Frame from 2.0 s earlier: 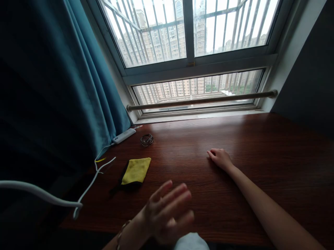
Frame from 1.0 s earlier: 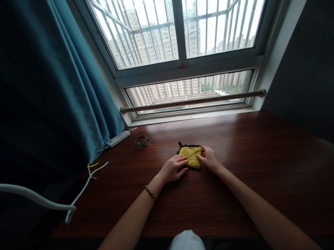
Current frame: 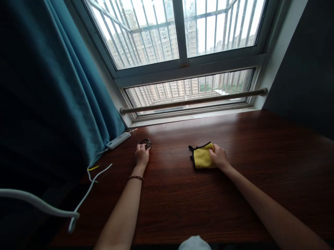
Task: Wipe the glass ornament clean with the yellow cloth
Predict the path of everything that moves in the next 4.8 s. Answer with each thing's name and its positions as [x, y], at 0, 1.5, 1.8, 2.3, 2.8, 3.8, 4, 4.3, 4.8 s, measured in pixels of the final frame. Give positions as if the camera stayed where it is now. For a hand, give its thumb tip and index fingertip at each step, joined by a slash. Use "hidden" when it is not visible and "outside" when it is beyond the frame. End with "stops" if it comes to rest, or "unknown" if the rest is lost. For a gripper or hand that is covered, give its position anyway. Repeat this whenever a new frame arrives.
yellow cloth with black trim: [203, 157] [206, 163] [208, 169] [206, 168] [202, 169] [206, 169] [207, 169] [203, 170] [206, 170]
clear glass ornament: [146, 144] [200, 157] [200, 157] [200, 156] stops
left hand: [149, 147]/[146, 145] [207, 166]/[200, 148] [207, 166]/[199, 150] [206, 167]/[198, 147] [201, 158]/[199, 149] [204, 164]/[199, 144] [208, 168]/[199, 144] [201, 158]/[199, 149] [206, 163]/[199, 147]
right hand: [210, 150]/[211, 151] [202, 152]/[201, 151] [201, 153]/[203, 159] [202, 155]/[202, 157] [201, 155]/[201, 156] [202, 155]/[203, 159] [203, 154]/[205, 160] [201, 156]/[202, 156] [203, 153]/[204, 159]

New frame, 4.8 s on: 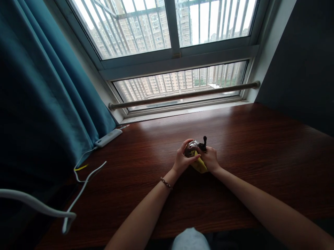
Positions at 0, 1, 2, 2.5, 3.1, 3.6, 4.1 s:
left hand: [200, 157]/[193, 141] [193, 151]/[191, 142] [202, 159]/[193, 139] [202, 161]/[193, 139] [192, 149]/[196, 149] [198, 158]/[195, 143] [202, 163]/[195, 141]

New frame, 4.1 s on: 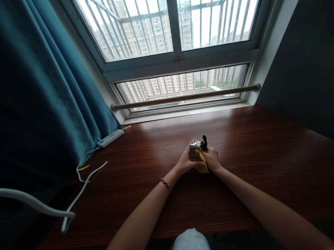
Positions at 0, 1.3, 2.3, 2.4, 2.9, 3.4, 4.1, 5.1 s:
clear glass ornament: [195, 150] [193, 151] [190, 147] [191, 148] [195, 150] [191, 148] [194, 147] [189, 144]
left hand: [203, 164]/[196, 142] [199, 156]/[196, 145] [193, 150]/[194, 150] [192, 150]/[195, 149] [203, 163]/[199, 145] [195, 151]/[196, 148] [200, 156]/[198, 149] [190, 148]/[192, 144]
right hand: [199, 147]/[200, 154] [199, 148]/[200, 151] [195, 148]/[198, 152] [196, 148]/[198, 151] [201, 146]/[202, 146] [196, 147]/[201, 147] [198, 146]/[201, 146] [205, 140]/[208, 142]

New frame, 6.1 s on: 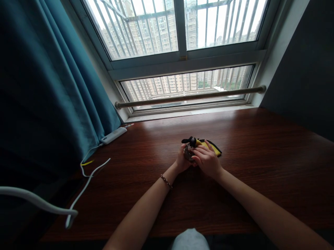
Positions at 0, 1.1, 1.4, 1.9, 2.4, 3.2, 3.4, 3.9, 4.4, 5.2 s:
yellow cloth with black trim: [208, 147] [206, 147] [207, 147] [203, 151] [202, 145] [200, 150] [199, 145] [202, 145] [202, 145] [200, 146]
clear glass ornament: [189, 151] [187, 150] [188, 151] [186, 145] [194, 149] [188, 146] [185, 145] [192, 150] [191, 148] [188, 147]
left hand: [186, 143]/[197, 151] [183, 144]/[194, 147] [184, 143]/[194, 147] [190, 145]/[184, 139] [203, 157]/[190, 138] [197, 151]/[185, 140] [195, 151]/[183, 140] [202, 156]/[188, 141] [201, 154]/[187, 141] [196, 151]/[184, 139]
right hand: [192, 157]/[190, 152] [197, 153]/[190, 153] [190, 156]/[191, 148] [198, 149]/[198, 148] [203, 143]/[199, 140] [200, 146]/[197, 140] [196, 153]/[189, 148] [196, 152]/[191, 142] [201, 147]/[195, 139] [196, 155]/[189, 147]

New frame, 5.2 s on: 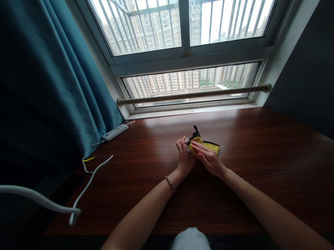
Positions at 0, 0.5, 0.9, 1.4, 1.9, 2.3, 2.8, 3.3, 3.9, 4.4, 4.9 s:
yellow cloth with black trim: [202, 145] [203, 142] [204, 150] [202, 151] [202, 148] [204, 149] [207, 151] [206, 151] [204, 150] [204, 152] [202, 153]
clear glass ornament: [190, 146] [199, 152] [193, 146] [185, 144] [191, 147] [195, 149] [197, 147] [193, 145] [192, 147] [195, 150] hidden
left hand: [198, 150]/[186, 137] [203, 158]/[196, 142] [203, 153]/[187, 139] [194, 147]/[180, 138] [202, 153]/[189, 138] [204, 155]/[191, 140] [205, 156]/[192, 139] [202, 153]/[189, 139] [201, 152]/[190, 141] [189, 147]/[192, 144] unknown
right hand: [199, 154]/[191, 145] [204, 145]/[197, 139] [205, 143]/[197, 140] [203, 147]/[194, 145] [203, 146]/[195, 142] [206, 143]/[198, 139] [210, 139]/[199, 140] [211, 139]/[200, 138] [210, 140]/[199, 141] [209, 140]/[199, 140] [206, 141]/[197, 141]

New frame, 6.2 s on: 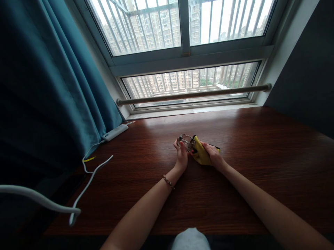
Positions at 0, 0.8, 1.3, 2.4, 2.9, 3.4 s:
right hand: [203, 143]/[195, 141] [203, 143]/[196, 142] [204, 143]/[196, 142] [201, 145]/[195, 141] [197, 151]/[191, 144] [197, 152]/[192, 142]

